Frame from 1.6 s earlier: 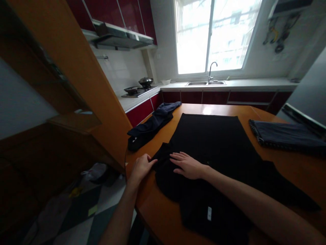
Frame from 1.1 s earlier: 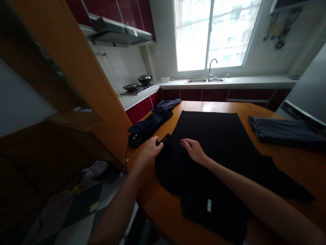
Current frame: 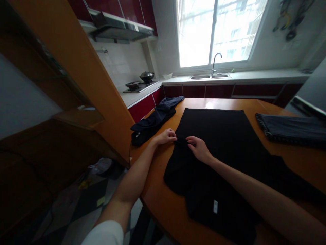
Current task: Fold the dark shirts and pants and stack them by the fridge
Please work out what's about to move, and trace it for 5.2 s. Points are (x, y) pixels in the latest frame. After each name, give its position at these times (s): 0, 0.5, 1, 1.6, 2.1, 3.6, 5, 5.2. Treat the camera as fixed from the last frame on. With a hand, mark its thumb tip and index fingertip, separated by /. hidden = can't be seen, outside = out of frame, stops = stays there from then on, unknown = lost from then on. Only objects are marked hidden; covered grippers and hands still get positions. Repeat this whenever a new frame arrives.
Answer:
left hand: (179, 139)/(176, 139) (180, 137)/(180, 133) (178, 170)/(184, 157) (170, 171)/(171, 175) (179, 137)/(175, 140) (177, 140)/(176, 132) (183, 143)/(188, 139) (184, 144)/(188, 136)
right hand: (189, 145)/(185, 140) (189, 147)/(186, 141) (189, 148)/(184, 146) (184, 151)/(181, 143) (184, 151)/(182, 143) (187, 150)/(185, 142) (177, 167)/(171, 158) (178, 162)/(173, 162)

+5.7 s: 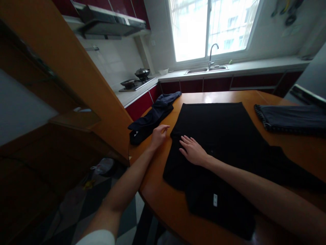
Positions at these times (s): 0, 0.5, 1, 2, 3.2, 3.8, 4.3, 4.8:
left hand: (167, 129)/(171, 127) (180, 142)/(179, 132) (175, 134)/(174, 128) (173, 137)/(171, 138) (173, 137)/(178, 137) (173, 138)/(178, 137) (178, 148)/(178, 138) (178, 144)/(171, 136)

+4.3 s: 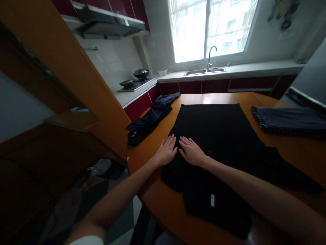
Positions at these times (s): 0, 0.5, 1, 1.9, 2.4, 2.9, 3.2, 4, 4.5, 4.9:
left hand: (177, 148)/(176, 139) (176, 145)/(169, 136) (179, 154)/(179, 141) (176, 141)/(181, 132) (208, 143)/(208, 135) (208, 148)/(209, 139) (208, 148)/(209, 139) (208, 148)/(209, 139) (247, 186)/(255, 181) (252, 196)/(266, 189)
right hand: (180, 150)/(178, 141) (180, 150)/(178, 141) (183, 150)/(178, 141) (183, 148)/(177, 139) (245, 130)/(242, 126) (289, 161)/(291, 163) (292, 167)/(292, 158) (254, 141)/(250, 135) (250, 140)/(247, 139) (255, 138)/(254, 139)

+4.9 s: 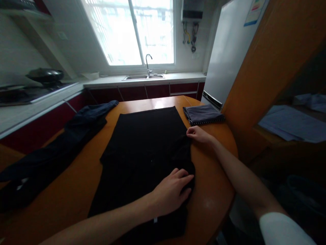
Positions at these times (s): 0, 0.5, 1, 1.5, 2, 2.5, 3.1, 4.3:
left hand: (189, 190)/(196, 178) (173, 174)/(178, 176) (174, 176)/(179, 178) (175, 178)/(180, 178) (178, 157)/(176, 148) (177, 152)/(182, 148) (187, 157)/(191, 152) (177, 148)/(180, 144)
right hand: (187, 136)/(187, 137) (192, 172)/(190, 167) (207, 171)/(206, 169) (212, 176)/(211, 177) (198, 140)/(195, 140) (184, 136)/(187, 139) (185, 135)/(186, 136) (188, 136)/(190, 138)

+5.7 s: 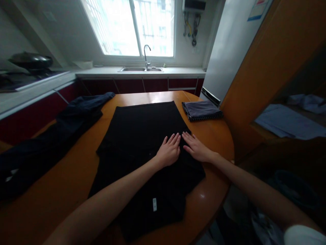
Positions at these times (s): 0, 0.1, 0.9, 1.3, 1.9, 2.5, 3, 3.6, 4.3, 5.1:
right hand: (185, 145)/(182, 132) (185, 155)/(181, 140) (200, 182)/(191, 167) (196, 208)/(184, 190) (186, 140)/(188, 132) (185, 129)/(187, 124) (182, 138)/(180, 130) (192, 172)/(183, 165) (191, 140)/(187, 132) (198, 157)/(189, 150)

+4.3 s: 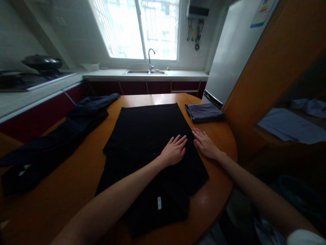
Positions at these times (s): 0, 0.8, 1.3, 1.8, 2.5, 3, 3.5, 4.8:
left hand: (186, 149)/(188, 140) (179, 134)/(184, 129) (130, 159)/(133, 147) (135, 151)/(129, 142) (133, 149)/(127, 140) (136, 151)/(135, 140) (141, 155)/(142, 145) (124, 146)/(128, 142)
right hand: (194, 142)/(190, 133) (202, 158)/(193, 150) (187, 171)/(180, 157) (175, 148)/(177, 137) (185, 135)/(185, 126) (179, 141)/(181, 131) (186, 135)/(184, 127) (188, 138)/(185, 134)

